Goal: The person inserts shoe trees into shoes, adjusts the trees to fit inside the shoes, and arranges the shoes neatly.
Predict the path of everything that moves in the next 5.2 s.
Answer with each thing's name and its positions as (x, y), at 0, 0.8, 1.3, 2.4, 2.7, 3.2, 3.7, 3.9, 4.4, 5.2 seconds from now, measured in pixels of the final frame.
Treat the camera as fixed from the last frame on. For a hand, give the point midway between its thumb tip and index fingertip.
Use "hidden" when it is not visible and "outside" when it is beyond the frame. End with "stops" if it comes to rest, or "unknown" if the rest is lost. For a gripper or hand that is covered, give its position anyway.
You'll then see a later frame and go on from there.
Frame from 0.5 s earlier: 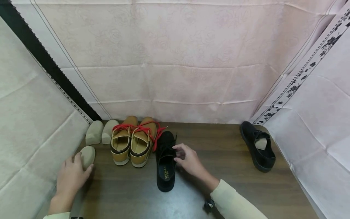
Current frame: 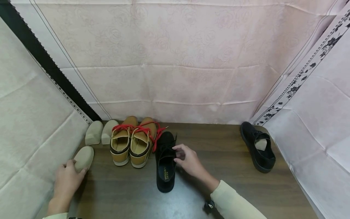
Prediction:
beige shoe tree: (84, 158) (85, 156) (86, 150) (101, 135) (113, 135) (127, 136) (138, 140) (141, 143) (148, 150) (156, 161)
left hand: (78, 165) (80, 164) (81, 159) (95, 144) (105, 142) (116, 141) (126, 142) (129, 142) (137, 146) (148, 153)

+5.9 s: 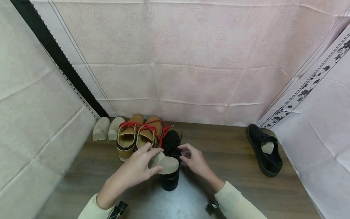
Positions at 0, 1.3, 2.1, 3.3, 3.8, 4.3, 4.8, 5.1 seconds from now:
beige shoe tree: (166, 164) (172, 167) (174, 163) (173, 161) (173, 158) stops
left hand: (162, 160) (173, 166) (175, 161) (174, 158) (173, 154) (172, 152) stops

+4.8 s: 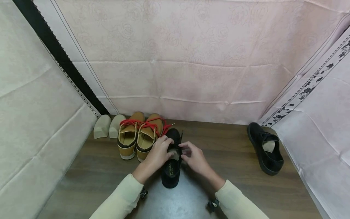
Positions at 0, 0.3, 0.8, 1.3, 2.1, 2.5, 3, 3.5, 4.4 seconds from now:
beige shoe tree: (174, 155) (174, 154) (172, 155) (172, 155) (172, 155) (172, 155) (174, 155) (180, 154) (195, 152)
black lace-up shoe: (171, 159) (171, 159) (171, 159) (171, 159) (171, 159) (171, 159) (173, 159) (180, 158) (194, 156)
left hand: (173, 149) (173, 149) (171, 148) (166, 144) (158, 143) (158, 144) (159, 145) (163, 147) (174, 149)
right hand: (178, 151) (178, 151) (178, 151) (175, 164) (170, 180) (171, 180) (175, 179) (182, 178) (197, 175)

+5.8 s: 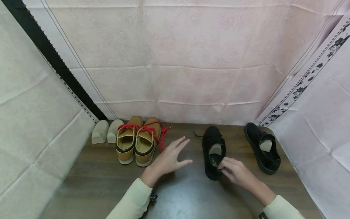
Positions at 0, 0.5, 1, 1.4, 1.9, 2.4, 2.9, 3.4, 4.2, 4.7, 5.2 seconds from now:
beige shoe tree: (215, 150) (223, 148) (231, 147) (236, 145) (242, 144) (246, 144) stops
black lace-up shoe: (214, 153) (221, 151) (229, 150) (234, 149) (239, 147) (242, 147) stops
left hand: (190, 150) (194, 150) (197, 150) (202, 151) (208, 152) (209, 151) (207, 150) (203, 149) (187, 148) (176, 149) (161, 149)
right hand: (219, 171) (227, 168) (235, 167) (242, 165) (248, 163) (254, 163) (258, 163) (253, 159) (236, 156) (218, 155) (200, 158)

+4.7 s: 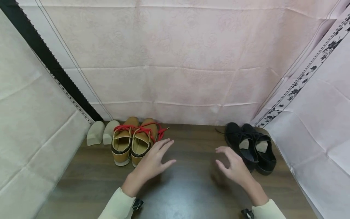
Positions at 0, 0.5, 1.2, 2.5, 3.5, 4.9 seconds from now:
tan shoe with red laces: (143, 142) (143, 142) (143, 142) (144, 142) (148, 143) (166, 146)
left hand: (173, 151) (158, 150) (142, 155) (138, 157) (144, 158) (162, 161)
right hand: (215, 156) (196, 159) (181, 160) (169, 160) (173, 157) (190, 156)

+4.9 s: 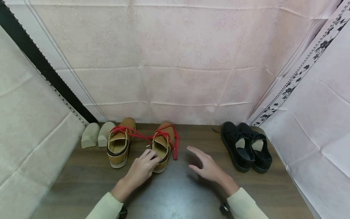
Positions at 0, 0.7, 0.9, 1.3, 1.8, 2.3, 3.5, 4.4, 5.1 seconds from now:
tan shoe with red laces: (162, 147) (173, 149) (176, 150) (180, 150) (184, 150) (189, 151) (195, 153) (196, 157) (197, 158)
left hand: (159, 162) (171, 164) (175, 164) (181, 163) (186, 165) (192, 166) (198, 168) (201, 175) (201, 176)
right hand: (187, 157) (197, 156) (198, 155) (200, 155) (202, 154) (205, 153) (204, 151) (201, 154) (200, 156)

